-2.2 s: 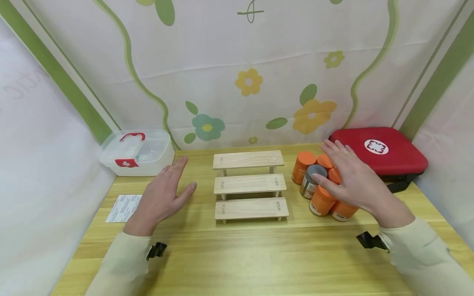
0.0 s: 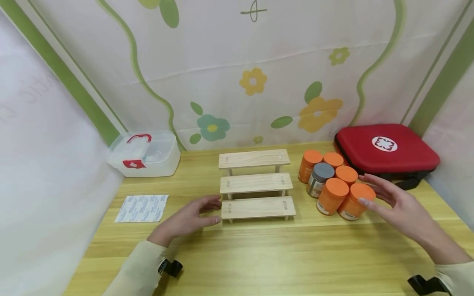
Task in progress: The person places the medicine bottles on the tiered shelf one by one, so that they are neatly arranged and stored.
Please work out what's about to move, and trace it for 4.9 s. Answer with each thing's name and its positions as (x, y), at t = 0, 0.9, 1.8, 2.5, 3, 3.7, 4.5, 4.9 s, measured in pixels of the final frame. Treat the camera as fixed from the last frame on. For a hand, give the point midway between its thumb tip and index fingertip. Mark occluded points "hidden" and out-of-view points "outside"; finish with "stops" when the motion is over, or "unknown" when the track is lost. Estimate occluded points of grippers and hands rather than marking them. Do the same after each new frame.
orange medicine bottle: (356, 201) (357, 201) (363, 198) (377, 190) (380, 183) (347, 173) (311, 165) (295, 160)
right hand: (367, 188) (365, 198) (371, 194) (386, 186) (391, 177) (355, 168) (319, 161) (302, 156)

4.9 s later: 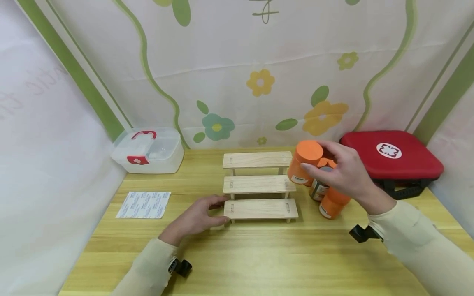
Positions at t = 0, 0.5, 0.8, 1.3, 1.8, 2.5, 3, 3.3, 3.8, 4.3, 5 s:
orange medicine bottle: (304, 162) (286, 159) (279, 156) (268, 153) (254, 150) (241, 144) (235, 144) stops
right hand: (308, 158) (289, 155) (279, 153) (268, 148) (253, 146) (239, 139) (233, 139) (230, 139) (230, 140) (239, 139) (268, 145)

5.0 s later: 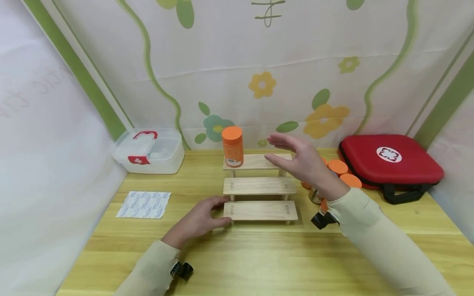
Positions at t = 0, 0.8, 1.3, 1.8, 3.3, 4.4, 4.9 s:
orange medicine bottle: (328, 199) (328, 199) (328, 199) (328, 199) (328, 199) (351, 206) (350, 206)
right hand: (268, 147) (300, 162) (319, 171) (337, 185) (353, 205) (340, 201) (340, 201)

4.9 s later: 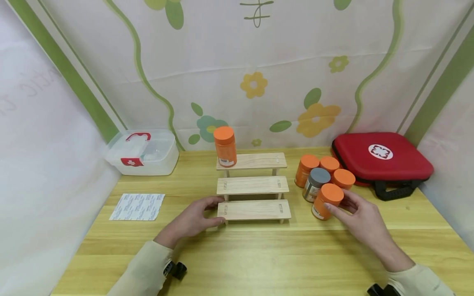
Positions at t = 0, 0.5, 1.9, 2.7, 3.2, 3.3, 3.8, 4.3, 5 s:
orange medicine bottle: (327, 201) (328, 201) (320, 175) (301, 157) (291, 149) (288, 148) (280, 144) stops
right hand: (332, 198) (334, 197) (326, 173) (306, 153) (295, 144) (292, 143) (283, 139) (278, 140) (282, 138)

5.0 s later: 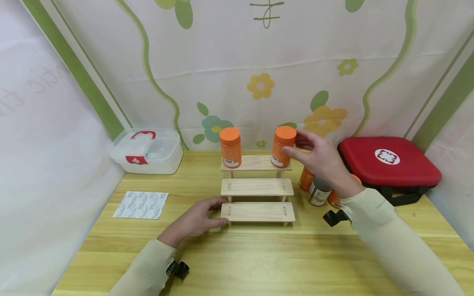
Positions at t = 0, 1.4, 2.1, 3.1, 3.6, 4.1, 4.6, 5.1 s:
orange medicine bottle: (338, 198) (338, 198) (338, 198) (338, 198) (353, 195) (352, 196) (355, 195) (367, 194)
right hand: (289, 141) (332, 161) (354, 170) (354, 186) (352, 187) (352, 189) (355, 189) (367, 185)

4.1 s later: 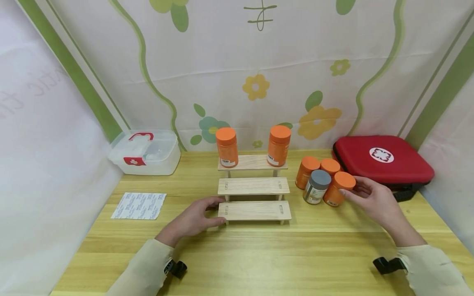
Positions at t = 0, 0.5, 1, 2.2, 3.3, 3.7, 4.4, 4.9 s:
orange medicine bottle: (339, 189) (342, 188) (350, 184) (339, 174) (303, 171) (291, 170) (273, 170) (258, 171)
right hand: (346, 187) (350, 187) (361, 183) (352, 173) (315, 170) (304, 169) (283, 169) (268, 169)

